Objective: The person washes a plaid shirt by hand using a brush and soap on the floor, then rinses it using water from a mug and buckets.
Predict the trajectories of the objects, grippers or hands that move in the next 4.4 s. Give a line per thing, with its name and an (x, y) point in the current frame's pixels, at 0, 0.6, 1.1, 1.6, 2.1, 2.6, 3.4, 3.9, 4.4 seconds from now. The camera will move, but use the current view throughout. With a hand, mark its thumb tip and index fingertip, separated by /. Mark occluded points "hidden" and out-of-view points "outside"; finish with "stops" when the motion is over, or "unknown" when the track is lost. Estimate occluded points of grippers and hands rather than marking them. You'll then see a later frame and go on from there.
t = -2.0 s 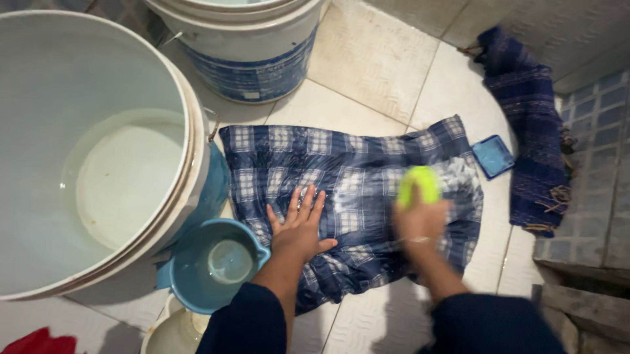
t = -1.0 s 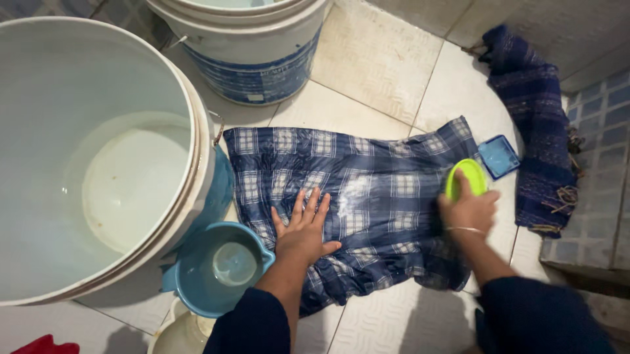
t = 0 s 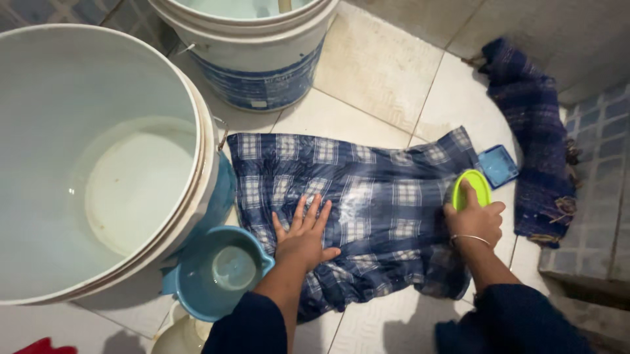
lime green scrub brush: (471, 192) (459, 190) (426, 195) (392, 196) (379, 205) (374, 207) (463, 166) (464, 159) (453, 164)
right hand: (446, 207)/(467, 184) (434, 204)/(457, 178) (401, 211)/(423, 188) (371, 223)/(388, 194) (361, 232)/(376, 202) (357, 233)/(368, 203) (436, 177)/(453, 154) (443, 171)/(463, 148) (426, 177)/(447, 151)

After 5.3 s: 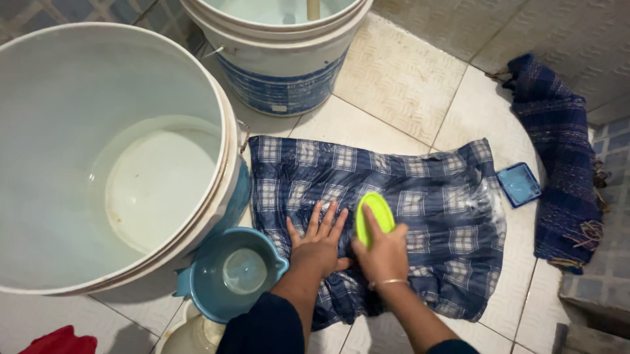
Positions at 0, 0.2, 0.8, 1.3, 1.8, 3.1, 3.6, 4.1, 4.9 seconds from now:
lime green scrub brush: (374, 217) (476, 214) (489, 229) (470, 265) (492, 308) (523, 232) (527, 197) (509, 191) (369, 278)
blue plaid shirt: (377, 221) (377, 221) (377, 221) (377, 221) (376, 235) (376, 207) (370, 209) stops
left hand: (352, 265)/(344, 209) (351, 265)/(343, 210) (352, 266)/(345, 211) (347, 277)/(342, 228) (341, 312)/(346, 295) (374, 264)/(366, 209) (368, 305)/(360, 234) (367, 304)/(359, 233) (311, 293)/(338, 259)
right hand: (357, 244)/(369, 211) (445, 223)/(469, 200) (460, 243)/(488, 218) (439, 277)/(469, 252) (476, 299)/(502, 318) (496, 247)/(530, 235) (508, 209)/(528, 189) (500, 209)/(508, 183) (363, 300)/(375, 262)

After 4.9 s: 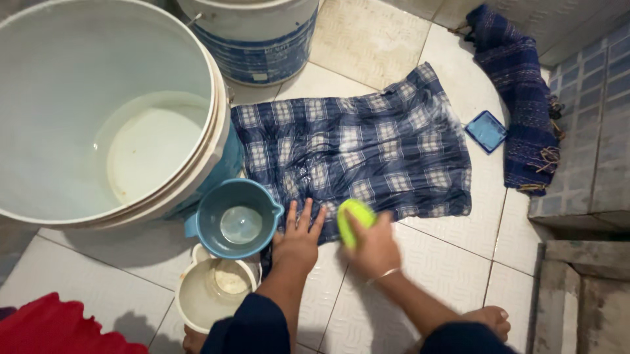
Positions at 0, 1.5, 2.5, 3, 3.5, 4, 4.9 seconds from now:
lime green scrub brush: (355, 222) (346, 209) (391, 192) (425, 186) (455, 185) (458, 189) (355, 208)
left hand: (303, 239)/(325, 208) (302, 247)/(323, 215) (299, 250)/(324, 213) (301, 250)/(323, 213) (298, 248)/(323, 212) (301, 249)/(323, 213) (320, 266)/(327, 212)
right hand: (352, 242)/(359, 207) (341, 229)/(355, 197) (372, 209)/(398, 191) (404, 198)/(426, 177) (427, 193)/(451, 169) (427, 203)/(452, 178) (346, 232)/(354, 197)

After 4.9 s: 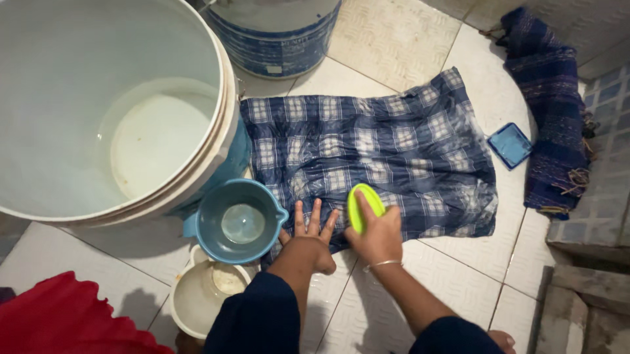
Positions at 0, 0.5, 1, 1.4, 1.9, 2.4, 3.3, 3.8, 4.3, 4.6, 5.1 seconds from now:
lime green scrub brush: (365, 207) (369, 200) (418, 192) (476, 191) (429, 190) (368, 204) (474, 197) (476, 196) (436, 188) (399, 188) (430, 171)
right hand: (353, 232)/(365, 195) (352, 224)/(367, 189) (391, 207)/(419, 179) (441, 200)/(474, 173) (402, 205)/(432, 179) (354, 228)/(365, 189) (444, 206)/(483, 180) (447, 205)/(483, 180) (406, 200)/(440, 170) (376, 206)/(399, 179) (408, 181)/(433, 160)

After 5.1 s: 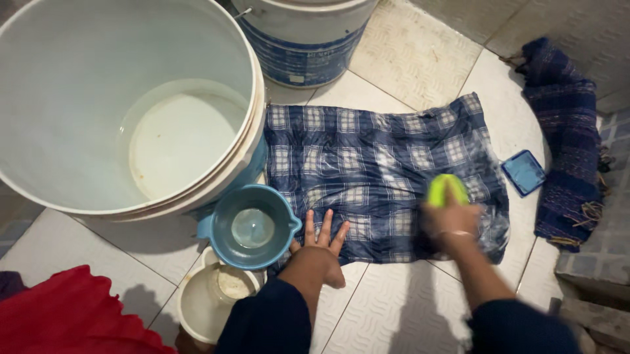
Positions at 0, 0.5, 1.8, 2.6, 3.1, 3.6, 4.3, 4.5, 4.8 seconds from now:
lime green scrub brush: (447, 195) (459, 189) (380, 228) (471, 221) (406, 213) (376, 216) (451, 205) (482, 209) (403, 200)
right hand: (424, 202)/(450, 184) (436, 198)/(461, 177) (363, 251)/(382, 217) (438, 227)/(477, 211) (383, 234)/(407, 210) (357, 236)/(376, 202) (425, 222)/(452, 196) (453, 215)/(487, 196) (380, 223)/(404, 193)

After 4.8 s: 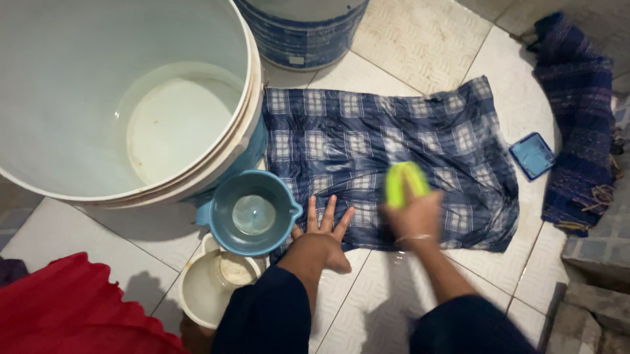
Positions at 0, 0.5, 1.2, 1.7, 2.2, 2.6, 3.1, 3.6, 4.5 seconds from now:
lime green scrub brush: (407, 186) (373, 205) (432, 203) (392, 208) (382, 206) (474, 197) (502, 196) (457, 195) (423, 199)
right hand: (383, 209)/(408, 179) (359, 228)/(371, 188) (403, 218)/(433, 191) (372, 236)/(390, 200) (369, 224)/(389, 191) (448, 205)/(482, 183) (471, 205)/(504, 181) (429, 210)/(462, 182) (392, 213)/(428, 188)

